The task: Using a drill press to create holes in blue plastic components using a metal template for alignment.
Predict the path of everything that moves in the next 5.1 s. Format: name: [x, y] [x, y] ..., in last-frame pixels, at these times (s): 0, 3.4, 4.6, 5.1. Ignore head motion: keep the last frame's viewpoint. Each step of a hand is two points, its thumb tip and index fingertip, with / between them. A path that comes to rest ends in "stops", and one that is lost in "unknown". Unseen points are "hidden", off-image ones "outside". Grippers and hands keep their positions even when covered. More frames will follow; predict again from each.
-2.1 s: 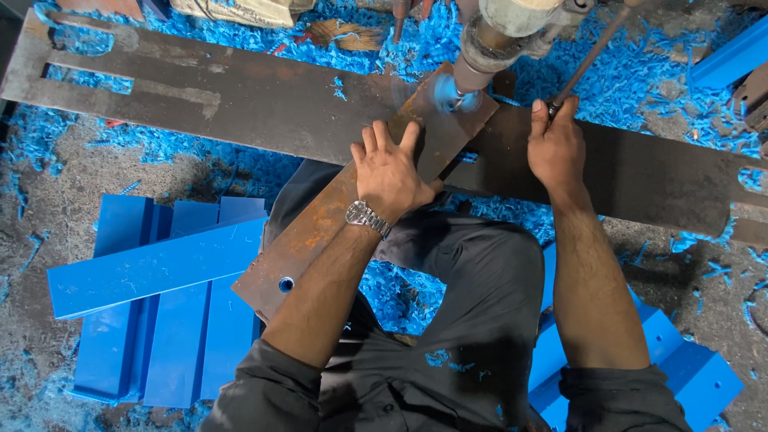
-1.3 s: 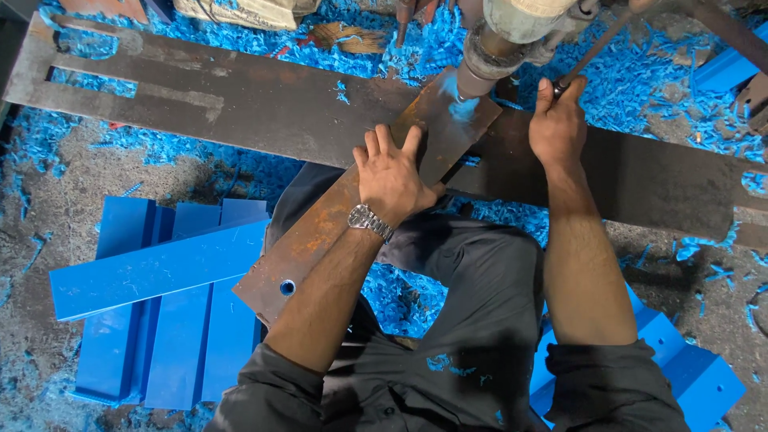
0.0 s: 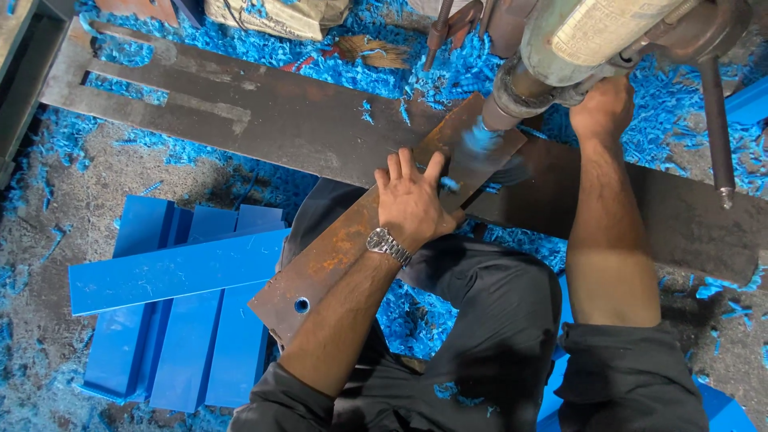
drill press feed handle: [642, 58] [754, 27] [743, 90] [743, 91]
right hand: [571, 82]/[592, 77] outside outside outside

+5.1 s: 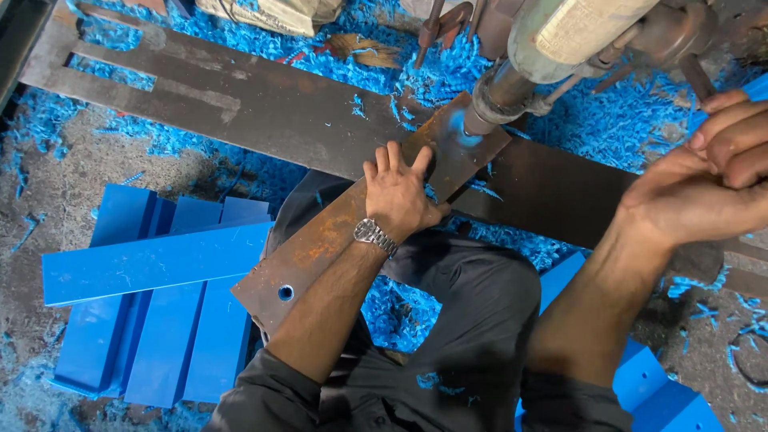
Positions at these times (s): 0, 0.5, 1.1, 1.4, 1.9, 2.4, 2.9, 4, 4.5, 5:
rusty metal template: [368, 216] [371, 214] [356, 244] [333, 311] [347, 322] [350, 321] [349, 331] [343, 315] [344, 313] [351, 316]
blue plastic plate: hidden hidden hidden hidden hidden hidden [367, 355] [348, 339] [349, 337] [353, 333]
drill press feed handle: [696, 77] [710, 33] [582, 119] [582, 119] [582, 119] [582, 119] [582, 119] [582, 119] hidden hidden
left hand: [444, 212]/[426, 149] [445, 210]/[426, 146] [426, 250]/[416, 186] [405, 324]/[409, 260] [397, 367]/[416, 305] [389, 371]/[410, 308] [369, 379]/[388, 297] [356, 340]/[384, 285] [350, 342]/[383, 285] [359, 347]/[393, 285]
right hand: outside/[731, 166] outside [523, 219]/[509, 224] [477, 261]/[459, 252] [471, 292]/[455, 276] [460, 298]/[459, 279] [459, 304]/[467, 289] [437, 289]/[446, 289] [436, 292]/[443, 297] [442, 293]/[440, 292]

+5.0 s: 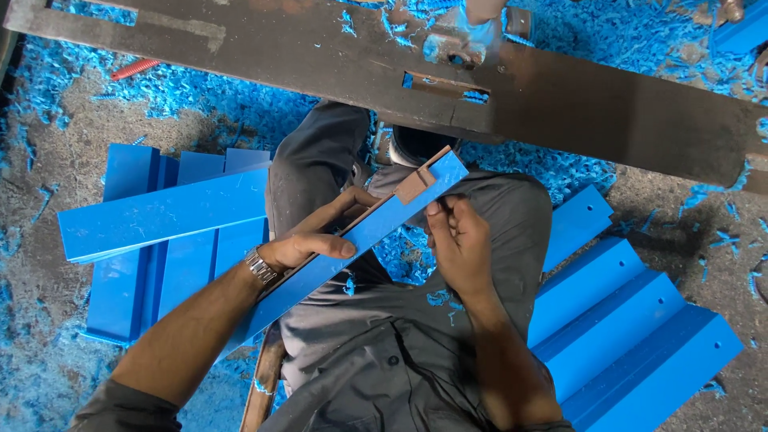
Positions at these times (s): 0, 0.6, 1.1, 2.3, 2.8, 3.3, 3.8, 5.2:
rusty metal template: [342, 230] [345, 238] [341, 231] [338, 229] [339, 229] [328, 214] [338, 220] [297, 201]
blue plastic plate: [346, 250] [348, 257] [344, 255] [344, 251] [343, 253] [332, 249] [340, 252] [301, 235]
left hand: [348, 254]/[384, 205] [348, 261]/[386, 215] [345, 252]/[379, 211] [347, 252]/[382, 206] [348, 246]/[381, 202] [338, 227]/[370, 183] [350, 234]/[375, 187] [385, 216]/[385, 190]
right hand: [433, 210]/[432, 212] [435, 225]/[439, 217] [427, 214]/[432, 224] [431, 223]/[442, 221] [428, 214]/[438, 210] [429, 222]/[434, 222] [430, 207]/[437, 209] [452, 223]/[450, 243]

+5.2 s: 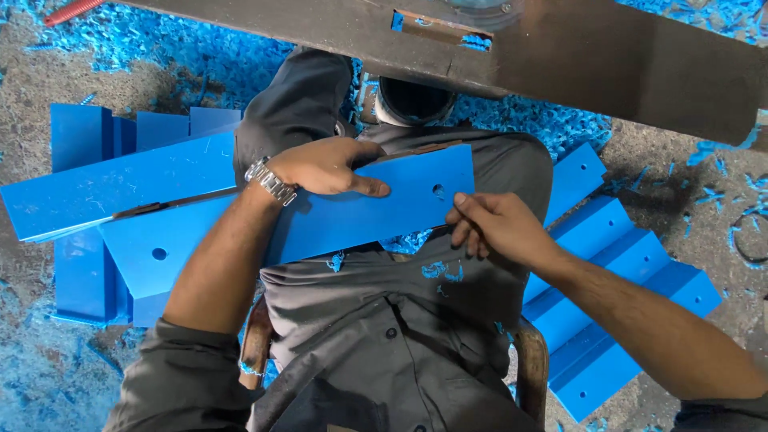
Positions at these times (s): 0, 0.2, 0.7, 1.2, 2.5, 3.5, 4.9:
rusty metal template: [288, 182] [283, 195] [282, 210] [309, 189] [308, 179] [312, 176] [312, 169]
blue plastic plate: [294, 218] [289, 229] [288, 235] [311, 231] [301, 215] [302, 213] [301, 208]
left hand: [386, 197]/[383, 167] [388, 209]/[379, 173] [394, 214]/[386, 171] [400, 232]/[404, 198] [446, 280]/[452, 270] [439, 276]/[447, 270] [438, 275]/[429, 262]
right hand: [457, 202]/[453, 222] [452, 196]/[436, 222] [444, 209]/[446, 220] [458, 273]/[459, 258] [450, 305]/[469, 228] [441, 298]/[464, 223] [446, 293]/[462, 227]

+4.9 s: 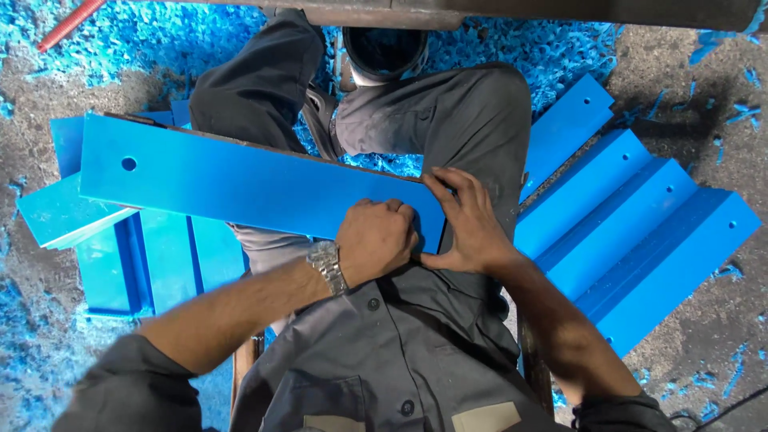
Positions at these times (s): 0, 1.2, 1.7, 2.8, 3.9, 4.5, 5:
rusty metal template: [266, 149] [263, 149] [268, 151] [314, 264] [361, 146] [369, 148] [365, 161]
blue plastic plate: [264, 190] [264, 188] [266, 187] hidden [317, 269] [316, 262] [487, 296]
left hand: [412, 236]/[403, 225] [396, 184]/[376, 168] [358, 198]/[331, 147] [361, 288]/[362, 229] [381, 193]/[406, 123] [394, 190]/[399, 119] [303, 160]/[299, 108]
right hand: [425, 255]/[425, 182] [423, 221]/[425, 215] [429, 215]/[435, 174] [451, 263]/[449, 243] [485, 189]/[486, 106] [384, 285]/[334, 221] [547, 361]/[544, 279]

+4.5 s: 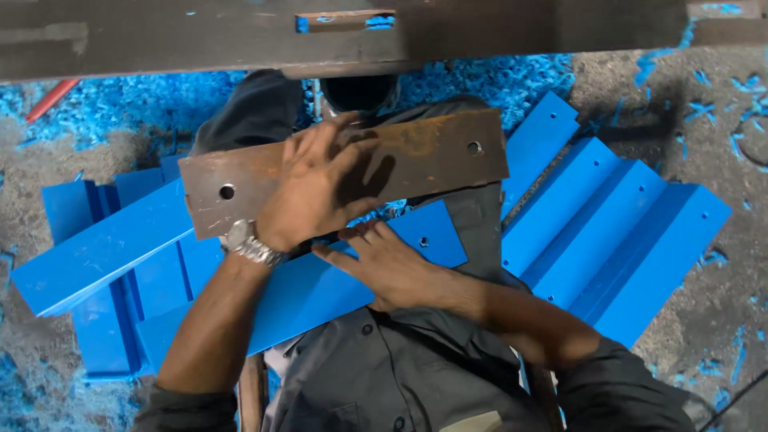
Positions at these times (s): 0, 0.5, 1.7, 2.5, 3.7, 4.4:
rusty metal template: [346, 173] [344, 185] [333, 190] [383, 181] [396, 170] [397, 162]
blue plastic plate: [306, 288] [476, 305] [597, 230] [600, 243] stops
blue plastic plate: [528, 156] [528, 156] [528, 156] [554, 133] [559, 208] [551, 217]
left hand: [374, 211]/[371, 143] [284, 190]/[275, 141] [333, 240]/[336, 170] [445, 222]/[450, 168] [447, 213]/[453, 169] [447, 203]/[454, 164]
right hand: [376, 304]/[320, 246] [542, 363]/[529, 282] [551, 248]/[596, 264] [456, 185]/[508, 193] [509, 224]/[548, 220] [468, 202]/[514, 199]

